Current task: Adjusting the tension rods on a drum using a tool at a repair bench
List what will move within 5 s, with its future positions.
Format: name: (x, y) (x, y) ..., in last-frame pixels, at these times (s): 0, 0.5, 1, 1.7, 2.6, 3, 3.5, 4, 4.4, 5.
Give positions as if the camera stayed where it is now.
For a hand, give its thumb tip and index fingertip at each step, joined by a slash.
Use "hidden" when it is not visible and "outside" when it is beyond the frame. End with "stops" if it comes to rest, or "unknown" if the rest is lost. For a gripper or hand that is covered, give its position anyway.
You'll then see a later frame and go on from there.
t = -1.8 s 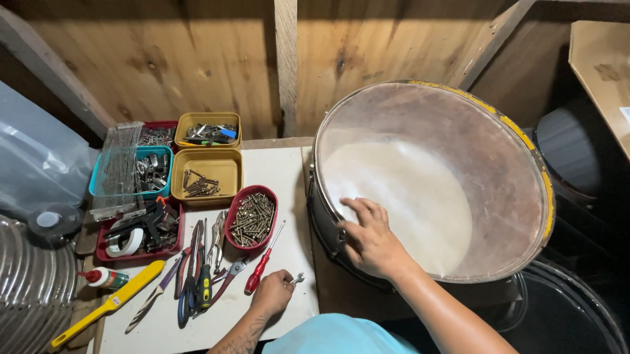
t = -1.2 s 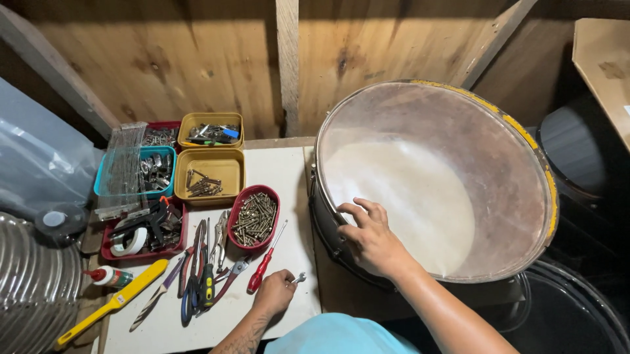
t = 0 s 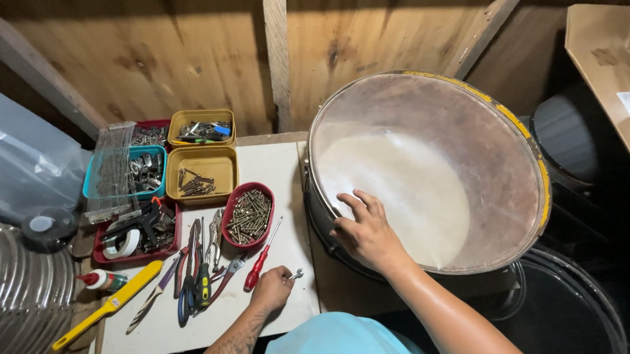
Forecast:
right hand: (333, 231)/(339, 224) (334, 232)/(338, 223) (336, 232)/(336, 223) (335, 232)/(335, 221) (340, 234)/(334, 228) (341, 238)/(334, 228) (344, 235)/(336, 222) (334, 233)/(340, 225) (336, 231)/(340, 223) (346, 239)/(339, 224)

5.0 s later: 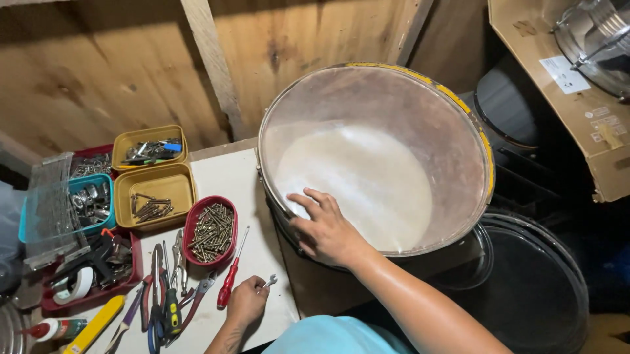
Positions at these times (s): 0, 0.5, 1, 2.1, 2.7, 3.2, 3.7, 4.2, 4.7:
right hand: (304, 240)/(294, 226) (303, 234)/(295, 230) (300, 234)/(295, 225) (292, 236)/(299, 218) (297, 237)/(290, 225) (295, 234)/(293, 221) (291, 238)/(296, 218) (304, 226)/(291, 220) (239, 228)/(243, 208)

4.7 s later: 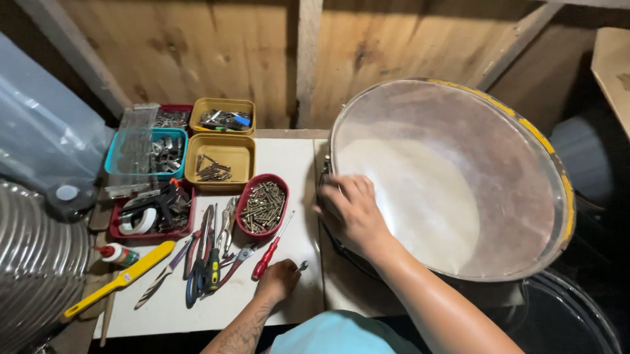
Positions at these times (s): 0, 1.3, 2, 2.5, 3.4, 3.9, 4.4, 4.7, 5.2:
small silver wrench: (299, 268) (301, 240) (326, 229) (340, 263) (330, 227) (331, 223) (345, 264) (340, 261) (329, 226)
left hand: (297, 274)/(297, 270) (302, 244)/(304, 237) (328, 230)/(328, 225) (344, 244)/(344, 248) (330, 223)/(331, 225) (332, 222)/(327, 222) (342, 244)/(341, 249) (349, 244)/(346, 244) (331, 223)/(330, 222)
right hand: (314, 208)/(323, 190) (395, 269)/(375, 258) (373, 263)/(364, 238) (368, 263)/(364, 238) (367, 261)/(368, 238) (367, 262)/(367, 237) (367, 260)/(368, 236) (372, 252)/(371, 235) (372, 253)/(372, 236)

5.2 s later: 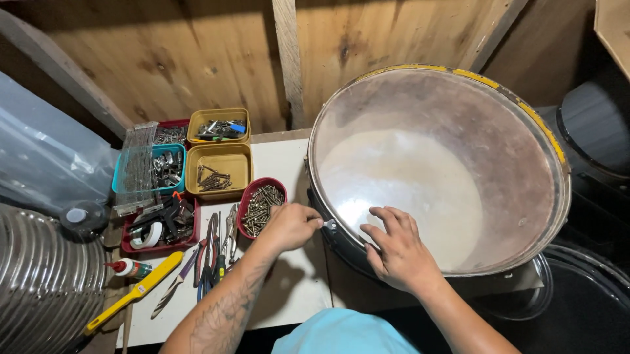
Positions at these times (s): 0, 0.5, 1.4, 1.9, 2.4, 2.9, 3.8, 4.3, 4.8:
small silver wrench: (322, 224) (324, 263) (322, 222) (322, 225) (353, 255) (323, 230) (352, 255) (324, 226) (321, 256)
left hand: (323, 221)/(323, 220) (332, 237)/(331, 242) (323, 217)/(324, 218) (321, 222)/(322, 221) (346, 235)/(346, 247) (322, 230)/(321, 227) (347, 234)/(344, 239) (322, 223)/(319, 220) (332, 235)/(329, 247)

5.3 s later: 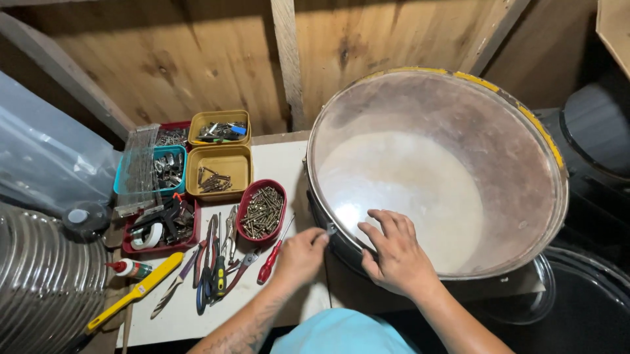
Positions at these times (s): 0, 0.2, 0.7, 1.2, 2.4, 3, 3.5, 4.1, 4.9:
small silver wrench: (325, 235) (322, 227) (320, 230) (329, 242) (342, 260) (320, 226) (320, 229) (324, 234) (346, 258)
left hand: (326, 236)/(326, 233) (323, 225)/(322, 225) (322, 230)/(315, 234) (334, 246)/(334, 241) (337, 239)/(336, 247) (318, 224)/(315, 223) (320, 230)/(315, 231) (325, 236)/(324, 234) (343, 240)/(345, 248)

